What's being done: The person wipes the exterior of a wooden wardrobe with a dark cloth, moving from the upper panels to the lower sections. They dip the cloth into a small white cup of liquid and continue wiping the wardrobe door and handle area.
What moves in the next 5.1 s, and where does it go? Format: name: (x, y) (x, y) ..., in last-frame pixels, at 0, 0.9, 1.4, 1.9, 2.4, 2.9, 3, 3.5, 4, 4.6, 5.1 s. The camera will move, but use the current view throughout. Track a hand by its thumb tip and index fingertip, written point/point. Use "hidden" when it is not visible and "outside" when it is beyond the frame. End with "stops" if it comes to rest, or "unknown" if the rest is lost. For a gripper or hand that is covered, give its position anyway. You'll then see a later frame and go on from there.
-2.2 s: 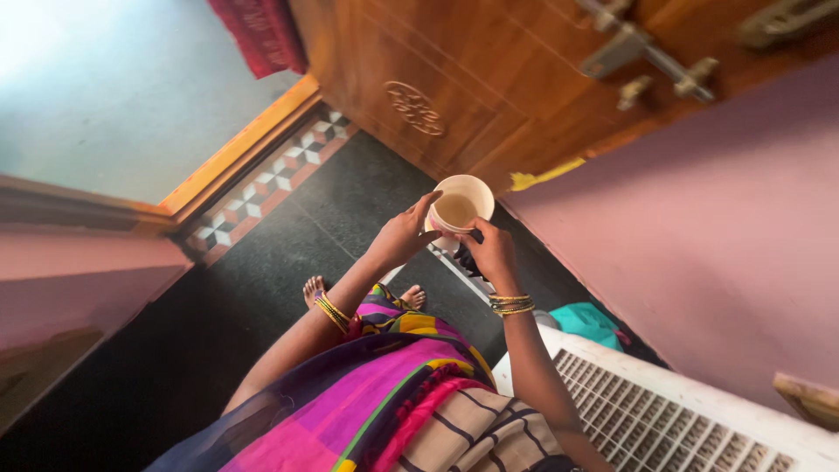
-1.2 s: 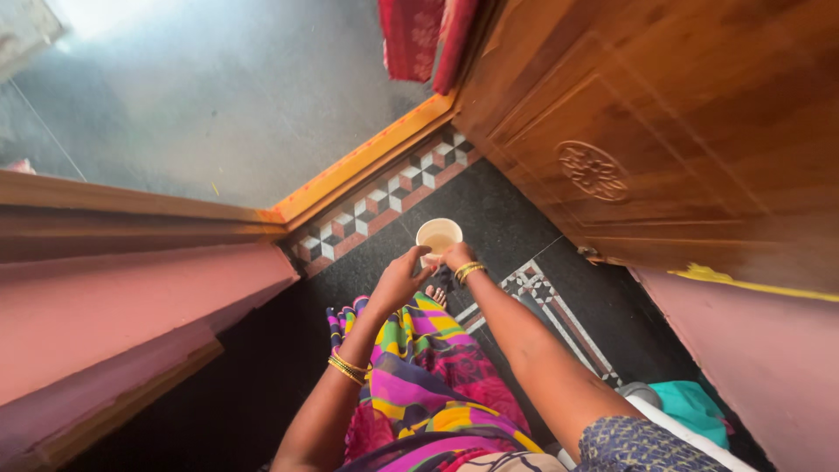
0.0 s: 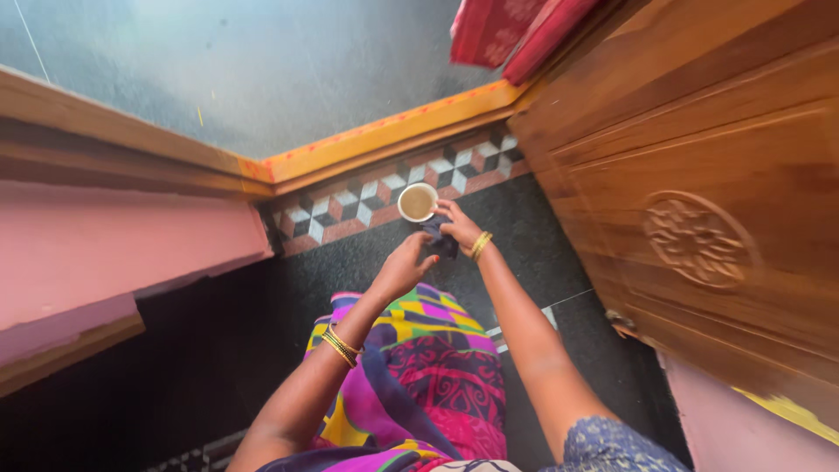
dark cloth: (439, 236) outside hidden outside outside hidden hidden hidden hidden hidden hidden
wooden door with metal latch: (701, 197) (701, 197) (701, 197) (701, 197) (701, 197) (701, 197) (701, 197) outside hidden hidden hidden

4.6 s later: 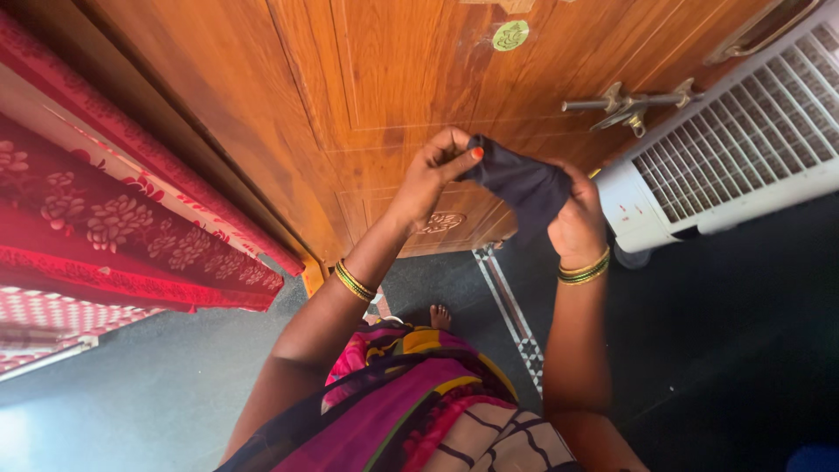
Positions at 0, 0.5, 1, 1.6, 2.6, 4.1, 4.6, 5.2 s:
dark cloth: (524, 185) (542, 289) (568, 245) (604, 214) (695, 146) (591, 89) (292, 89) (474, 20)
left hand: (478, 156)/(475, 157) (521, 265)/(523, 233) (552, 236)/(581, 203) (556, 272)/(588, 245) (474, 245)/(479, 235) (348, 193)/(364, 182) (258, 140)/(242, 107) (249, 156)/(244, 130)
right hand: (547, 178)/(541, 163) (572, 279)/(580, 267) (585, 271)/(615, 270) (633, 235)/(649, 203) (649, 140)/(714, 130) (522, 113)/(568, 93) (293, 128)/(277, 90) (375, 45)/(410, 5)

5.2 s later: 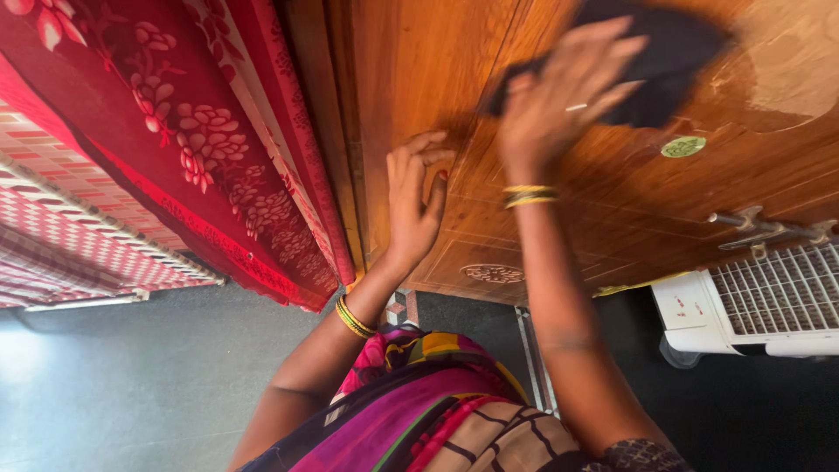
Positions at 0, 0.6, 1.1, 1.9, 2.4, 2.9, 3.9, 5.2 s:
dark cloth: (642, 66) (710, 55) (569, 164) (678, 104) (453, 177) (471, 20) (428, 151) (716, 35)
left hand: (441, 175)/(448, 153) (443, 185)/(443, 158) (427, 186)/(421, 155) (416, 188)/(410, 156) (443, 190)/(415, 156) (442, 188)/(419, 156) (449, 195)/(443, 173) (421, 197)/(429, 177)
right hand: (532, 83)/(583, 51) (565, 57)/(618, 26) (531, 157)/(560, 133) (592, 93)/(647, 70) (432, 185)/(431, 160) (385, 74)/(401, 28) (426, 194)/(438, 155) (665, 22)/(711, 6)

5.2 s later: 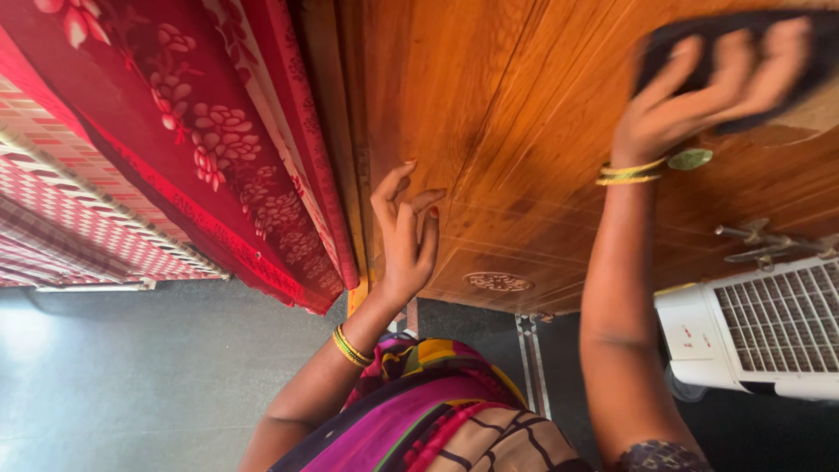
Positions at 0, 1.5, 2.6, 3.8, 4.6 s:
dark cloth: (734, 68) (747, 130) (669, 115) outside outside
wooden door with metal latch: (577, 151) (577, 151) (535, 130) (585, 143) (551, 127)
left hand: (428, 210)/(437, 190) (425, 206)/(438, 189) (467, 210)/(489, 191) (626, 214)/(656, 199) (645, 210)/(677, 189)
right hand: (683, 53)/(730, 40) (701, 112)/(757, 96) (619, 107)/(670, 88) (797, 106)/outside (817, 103)/outside

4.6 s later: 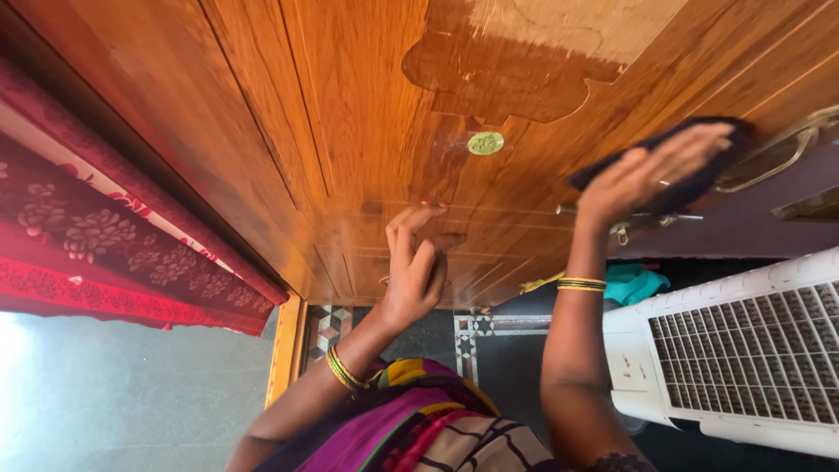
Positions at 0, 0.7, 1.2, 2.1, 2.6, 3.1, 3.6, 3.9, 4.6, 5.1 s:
dark cloth: (675, 167) (663, 156) (520, 134) (764, 131) (727, 134) (766, 155) (802, 188) (636, 185) (625, 202) (681, 210)
wooden door with metal latch: (426, 151) (452, 173) stops
left hand: (436, 254)/(456, 234) (382, 288)/(393, 274) (447, 287)/(470, 271) (613, 273)/(645, 264) (636, 271)/(664, 263) (646, 264)/(671, 255) (603, 230)/(612, 204) (583, 224)/(591, 205) (579, 212)/(576, 202) (580, 213)/(577, 204)
right hand: (637, 142)/(694, 126) (635, 137)/(688, 130) (473, 137)/(495, 98) (783, 119)/(824, 114) (757, 126)/(773, 119) (798, 136)/(823, 128) (776, 204)/(827, 190) (609, 186)/(624, 160) (613, 214)/(612, 200) (681, 225)/(684, 200)

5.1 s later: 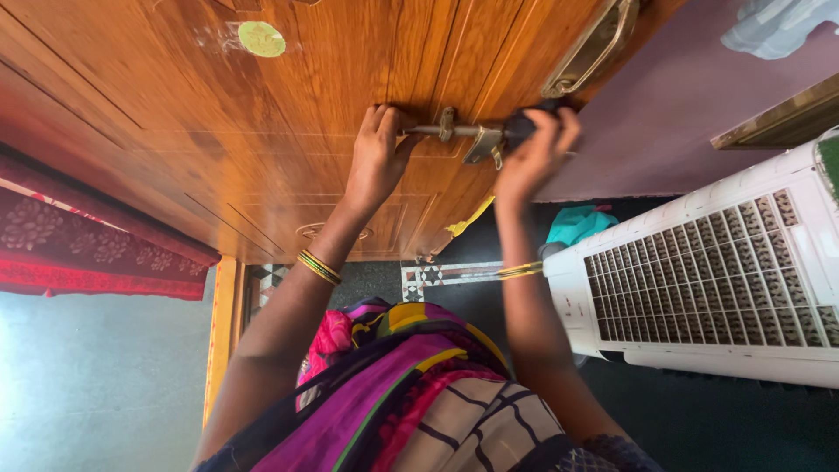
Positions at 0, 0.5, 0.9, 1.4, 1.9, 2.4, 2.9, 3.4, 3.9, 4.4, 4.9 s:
dark cloth: (531, 126) (528, 112) (442, 128) (392, 175) (332, 205) (299, 218) (322, 43) (250, 140) (258, 149) (295, 135) (396, 124)
left hand: (417, 135)/(408, 124) (401, 149)/(402, 121) (389, 160)/(379, 128) (373, 180)/(373, 179) (283, 175)/(307, 180) (277, 189)/(281, 193) (223, 151)/(208, 114) (189, 238)/(197, 230) (204, 250)/(211, 244) (200, 244)/(208, 236) (185, 245)/(195, 239)
right hand: (535, 144)/(530, 114) (524, 126)/(534, 99) (440, 132)/(436, 119) (427, 134)/(413, 125) (398, 166)/(376, 173) (333, 197)/(337, 177) (323, 80)/(357, 32) (244, 141)/(208, 131) (261, 157)/(232, 143) (251, 143)/(280, 119) (384, 135)/(397, 108)

